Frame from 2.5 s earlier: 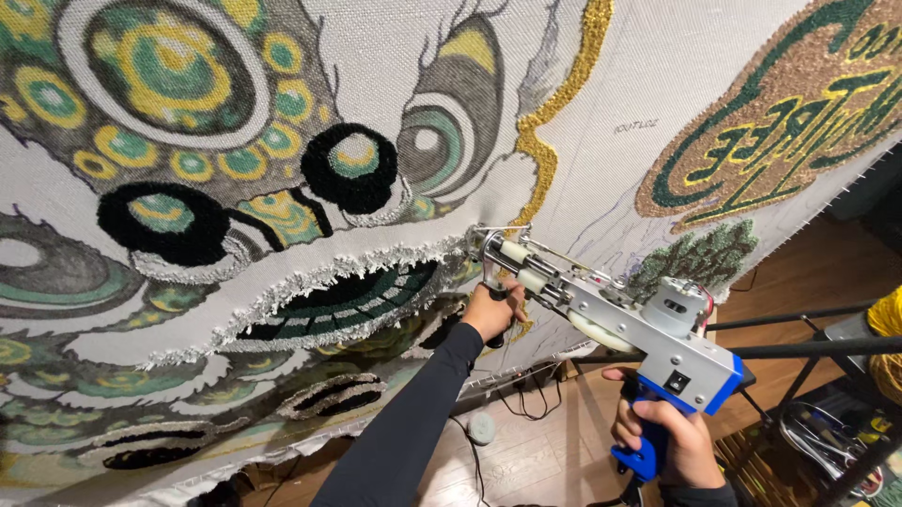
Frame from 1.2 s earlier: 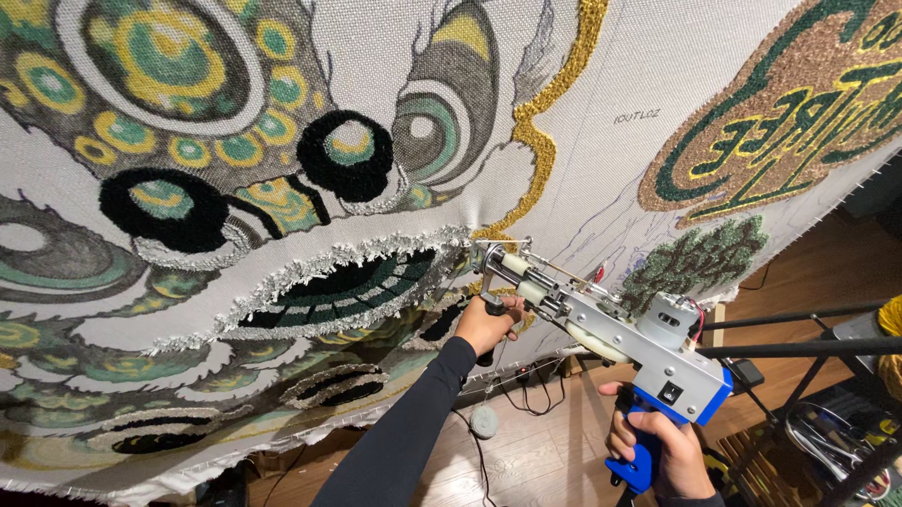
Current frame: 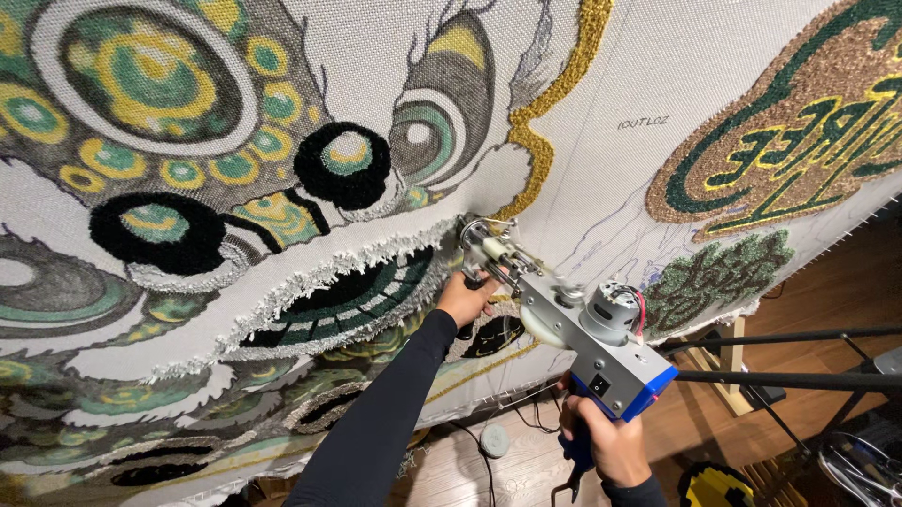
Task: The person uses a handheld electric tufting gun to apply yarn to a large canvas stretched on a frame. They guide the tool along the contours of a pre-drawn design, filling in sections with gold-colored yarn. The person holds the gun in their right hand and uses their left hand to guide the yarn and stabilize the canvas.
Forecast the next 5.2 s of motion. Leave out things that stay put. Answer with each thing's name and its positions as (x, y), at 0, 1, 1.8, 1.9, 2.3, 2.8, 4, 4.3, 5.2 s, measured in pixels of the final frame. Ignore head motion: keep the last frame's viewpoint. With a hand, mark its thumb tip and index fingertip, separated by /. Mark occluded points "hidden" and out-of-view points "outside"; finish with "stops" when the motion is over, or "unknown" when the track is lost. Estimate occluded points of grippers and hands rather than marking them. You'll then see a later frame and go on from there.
silver and blue electric tufting gun: (575, 334) (672, 361) (640, 364) (636, 360) (607, 345) (571, 341) (675, 368) (649, 371) (682, 380)
left hand: (497, 280)/(489, 277) (545, 313)/(541, 309) (528, 324)/(526, 317) (526, 321)/(524, 313) (511, 305)/(509, 297) (496, 291)/(500, 295) (547, 314)/(548, 309) (537, 330)/(535, 320) (489, 269)/(465, 271)
right hand: (574, 401)/(564, 388) (683, 443)/(643, 405) (647, 444)/(615, 412) (644, 440)/(613, 408) (609, 420)/(586, 392) (565, 404)/(555, 397) (680, 450)/(641, 416) (663, 454)/(628, 421) (688, 464)/(651, 428)

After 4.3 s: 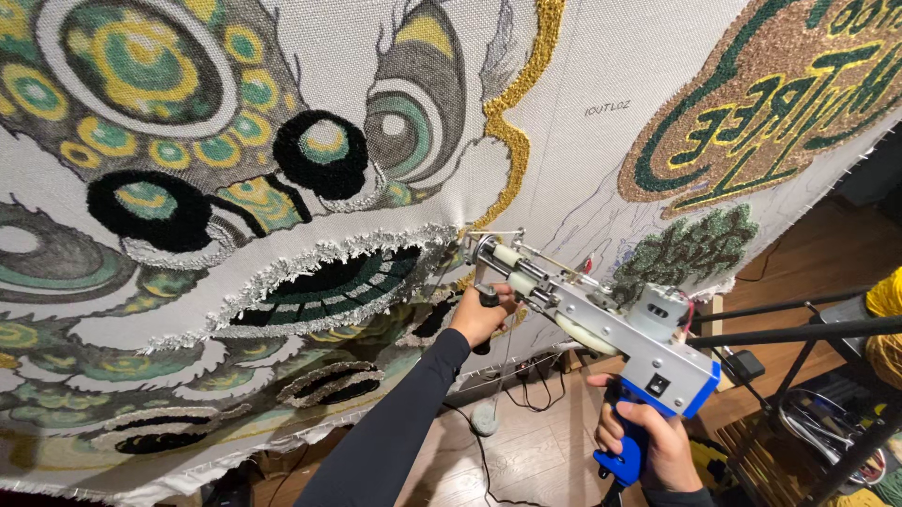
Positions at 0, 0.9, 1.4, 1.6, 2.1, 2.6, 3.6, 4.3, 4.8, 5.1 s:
silver and blue electric tufting gun: (617, 335) (646, 340) (603, 330) (598, 325) (593, 324) (589, 323) (552, 318) (534, 315) (541, 308) (575, 310)
left hand: (515, 304)/(514, 295) (464, 245)/(441, 248) (442, 223)/(434, 225) (444, 224)/(435, 225) (443, 223)/(436, 226) (443, 222)/(436, 226) (490, 287)/(481, 280) (438, 267)/(424, 268) (441, 261)/(428, 268) (487, 273)/(474, 265)
right hand: (625, 407)/(596, 381) (650, 416)/(619, 387) (609, 400)/(582, 374) (604, 396)/(578, 370) (598, 393)/(574, 369) (594, 392)/(571, 366) (541, 371)/(537, 366) (519, 364)/(517, 365) (529, 360)/(524, 354) (569, 370)/(567, 375)

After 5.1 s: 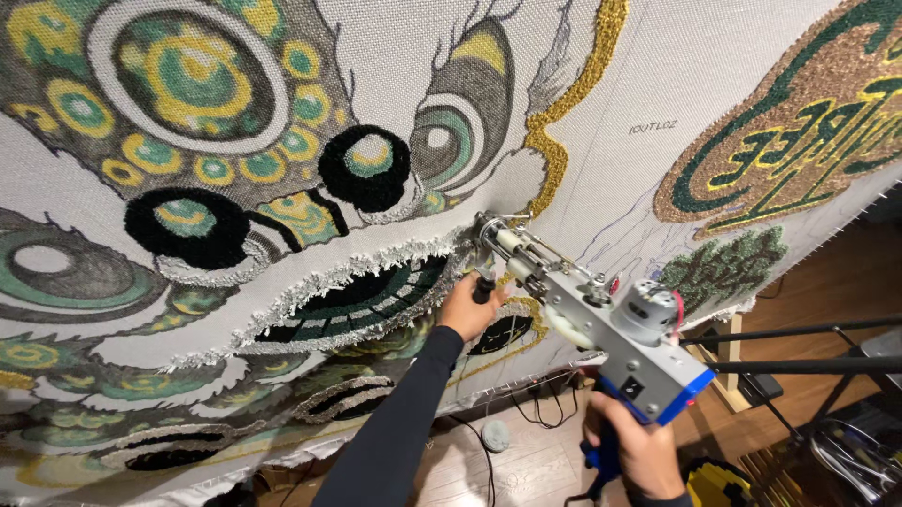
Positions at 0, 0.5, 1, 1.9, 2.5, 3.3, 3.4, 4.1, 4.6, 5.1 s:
silver and blue electric tufting gun: (603, 334) (674, 361) (649, 366) (617, 346) (633, 352) (640, 356) (640, 355) (594, 345) (567, 346) (576, 335)
left hand: (509, 290)/(496, 281) (546, 311)/(549, 317) (537, 332)/(538, 322) (514, 316)/(517, 309) (514, 315)/(516, 317) (517, 322)/(510, 330) (516, 320)/(514, 326) (500, 299)/(497, 305) (480, 284)/(458, 299) (489, 272)/(464, 288)
right hand: (599, 397)/(596, 401) (676, 439)/(640, 402) (651, 442)/(621, 409) (618, 416)/(594, 390) (635, 425)/(607, 396) (641, 432)/(610, 404) (641, 431)/(610, 403) (584, 410)/(569, 387) (546, 397)/(543, 391) (564, 391)/(556, 382)

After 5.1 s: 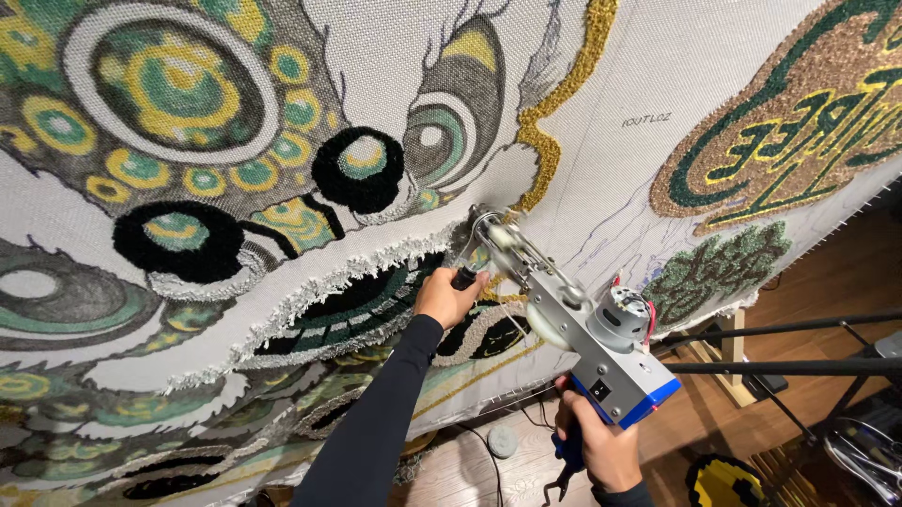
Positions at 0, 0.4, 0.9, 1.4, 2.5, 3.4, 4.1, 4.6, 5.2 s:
silver and blue electric tufting gun: (581, 338) (635, 348) (678, 366) (646, 363) (582, 335) (595, 340) (676, 369) (651, 359) (632, 349)
left hand: (489, 277)/(465, 293) (520, 302)/(519, 277) (556, 320)/(549, 324) (534, 325)/(533, 325) (501, 288)/(498, 290) (512, 286)/(505, 264) (557, 323)/(556, 321) (541, 325)/(537, 312) (532, 314)/(528, 302)
right hand: (570, 396)/(562, 386) (632, 420)/(602, 390) (680, 448)/(642, 409) (653, 444)/(619, 412) (576, 396)/(575, 396) (591, 401)/(582, 386) (678, 445)/(645, 414) (656, 437)/(625, 409) (636, 422)/(608, 397)

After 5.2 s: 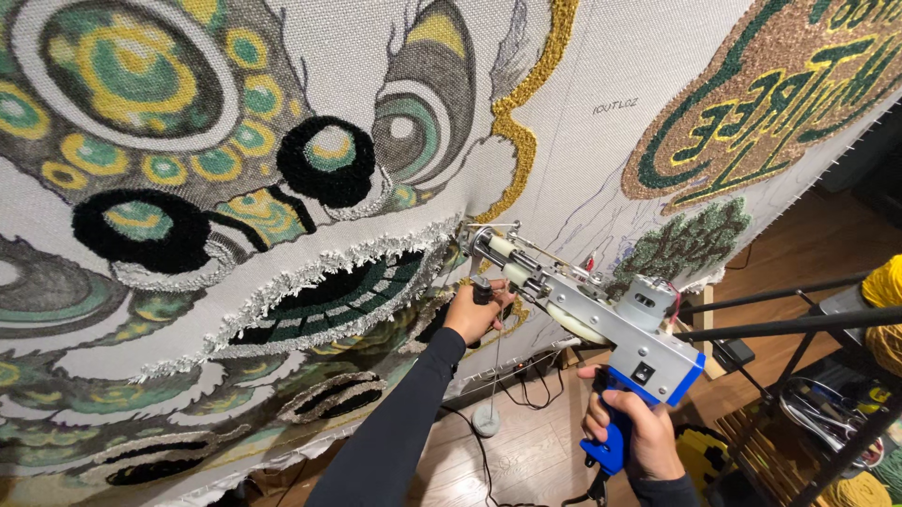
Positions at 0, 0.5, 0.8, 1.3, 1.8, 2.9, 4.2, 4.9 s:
silver and blue electric tufting gun: (606, 325) (554, 311) (556, 314) (585, 314) (653, 336) (618, 327) (599, 312) (657, 330)
left hand: (510, 298)/(507, 286) (481, 270)/(483, 270) (479, 271)/(476, 266) (496, 273)/(488, 253) (534, 293)/(533, 295) (518, 298)/(514, 288) (503, 278)/(494, 255) (541, 298)/(539, 291)
right hand: (610, 394)/(584, 373) (558, 376)/(549, 363) (558, 375)/(552, 366) (589, 376)/(570, 357) (659, 409)/(626, 380) (624, 395)/(597, 371) (606, 381)/(589, 362) (664, 407)/(630, 378)

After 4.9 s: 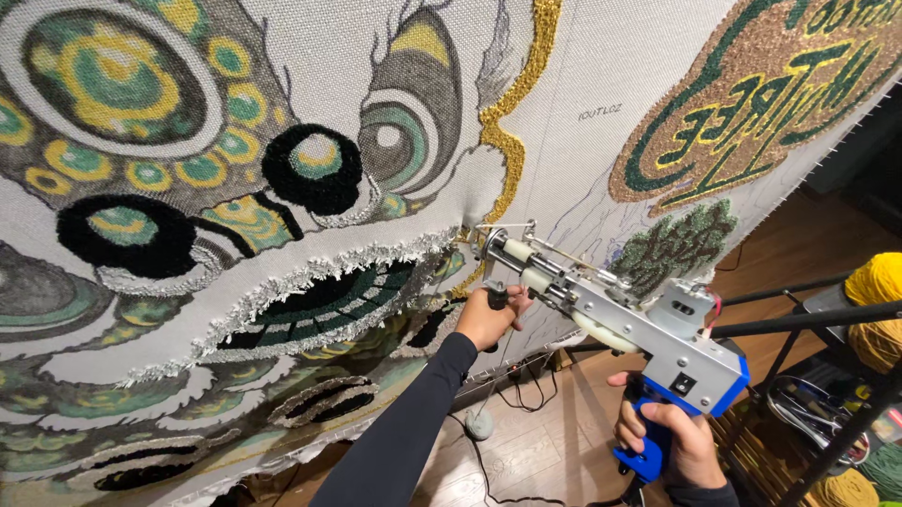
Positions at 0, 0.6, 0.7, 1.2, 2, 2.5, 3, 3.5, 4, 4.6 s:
silver and blue electric tufting gun: (643, 334) (621, 332) (620, 331) (595, 318) (554, 314) (589, 319) (650, 339) (625, 331) (612, 325) (558, 319)
left hand: (528, 302)/(527, 296) (517, 310)/(514, 298) (518, 311)/(515, 297) (504, 293)/(498, 280) (476, 268)/(472, 262) (499, 283)/(491, 271) (532, 306)/(531, 308) (517, 304)/(518, 300) (508, 299)/(511, 288) (481, 274)/(476, 271)
right hand: (649, 411)/(616, 382) (629, 404)/(599, 378) (628, 403)/(598, 378) (603, 388)/(578, 365) (550, 368)/(546, 364) (591, 383)/(573, 363) (658, 413)/(625, 382) (633, 402)/(603, 375) (618, 392)/(590, 369) (553, 374)/(547, 367)

